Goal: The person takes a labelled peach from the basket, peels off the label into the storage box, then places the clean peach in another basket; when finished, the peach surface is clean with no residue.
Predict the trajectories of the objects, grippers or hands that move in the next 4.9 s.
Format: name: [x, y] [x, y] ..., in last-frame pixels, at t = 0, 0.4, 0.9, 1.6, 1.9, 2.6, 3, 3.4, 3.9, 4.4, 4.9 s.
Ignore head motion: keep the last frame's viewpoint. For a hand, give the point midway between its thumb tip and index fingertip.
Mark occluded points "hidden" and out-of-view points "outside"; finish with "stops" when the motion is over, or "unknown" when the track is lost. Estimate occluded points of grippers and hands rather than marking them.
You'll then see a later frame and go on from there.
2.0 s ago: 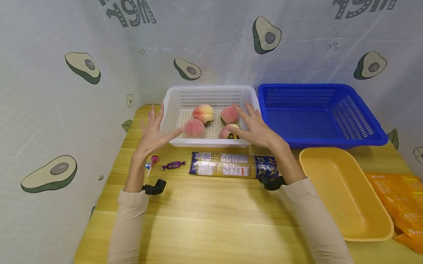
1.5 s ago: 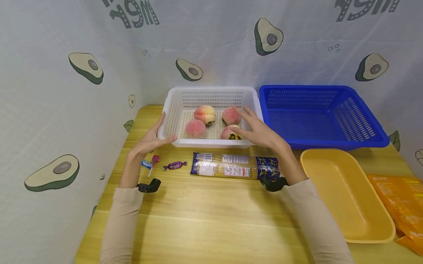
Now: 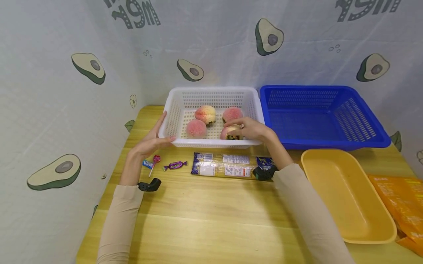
pink and yellow peach: [231, 133] [231, 133] [232, 120] [234, 171] [230, 191] [229, 195] [228, 194] [228, 194] [230, 195] stops
round black and gold label: [233, 136] [233, 137] [236, 124] [239, 175] [234, 195] [232, 198] [232, 197] [232, 197] [233, 197] [233, 195] [236, 194]
left hand: [177, 124] [177, 124] [177, 124] [177, 124] [177, 124] [176, 123] [166, 125] [213, 175] [234, 195] [235, 194] [239, 194]
right hand: [234, 130] [234, 129] [243, 112] [242, 162] [236, 183] [233, 186] [234, 186] [234, 186] [236, 186] [240, 188] [245, 188]

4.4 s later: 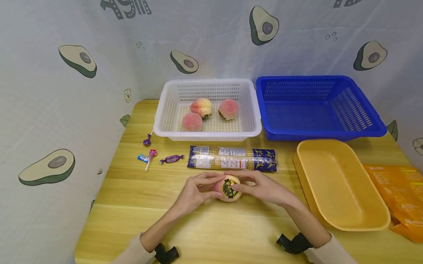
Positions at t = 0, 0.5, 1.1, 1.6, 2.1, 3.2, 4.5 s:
round black and gold label: [229, 188] [232, 187] [233, 186] [233, 186] [234, 188] [236, 190] [322, 162]
right hand: [236, 180] [241, 181] [246, 183] [247, 182] [247, 182] [247, 183] [338, 158]

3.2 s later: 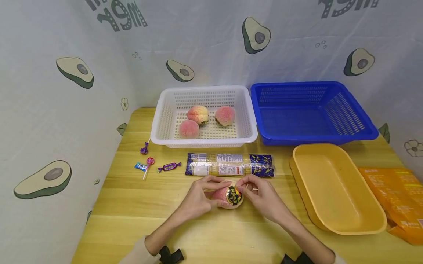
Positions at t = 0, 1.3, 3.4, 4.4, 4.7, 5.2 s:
pink and yellow peach: [227, 196] [228, 193] [231, 191] [264, 153] [284, 105] [280, 111]
round black and gold label: [234, 195] [318, 165] [307, 170] stops
left hand: [236, 195] [237, 193] [237, 193] [261, 158] [274, 110] [282, 110]
right hand: [245, 188] [333, 161] unknown

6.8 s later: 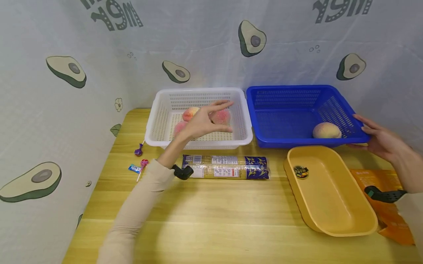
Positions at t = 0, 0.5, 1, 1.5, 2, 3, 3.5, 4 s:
pink and yellow peach: [221, 117] [221, 117] [221, 117] [221, 117] [221, 117] [219, 118] [220, 120] [214, 112]
round black and gold label: [214, 124] [214, 124] [214, 124] [214, 124] [214, 124] [212, 123] [212, 123] [205, 111]
left hand: [241, 116] [167, 114] [163, 125] stops

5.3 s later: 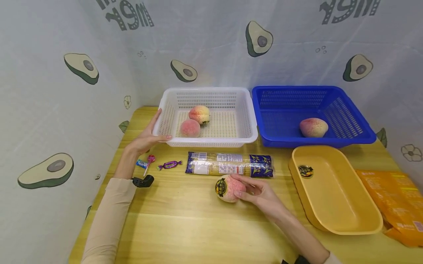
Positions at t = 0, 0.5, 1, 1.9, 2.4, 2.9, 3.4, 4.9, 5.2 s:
pink and yellow peach: [230, 188] [231, 190] [234, 192] [236, 191] [236, 192] [237, 192] [239, 193] [243, 198] [243, 197]
round black and gold label: [221, 187] [223, 188] [228, 189] [232, 186] [235, 187] [235, 187] [240, 189] [247, 196] [247, 196]
left hand: [172, 123] [172, 122] [168, 121] [237, 191] [241, 188] [244, 189] [247, 190] [254, 196] [254, 195]
right hand: [242, 185] [242, 188] [245, 192] [248, 190] [250, 190] [249, 190] [252, 191] [257, 192] [257, 193]

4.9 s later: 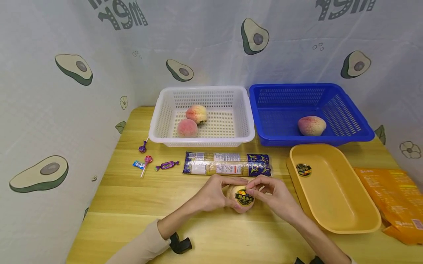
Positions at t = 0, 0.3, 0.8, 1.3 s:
round black and gold label: [244, 197] [244, 197] [254, 192] [318, 182]
right hand: [255, 192] [254, 193] [269, 186] [330, 176]

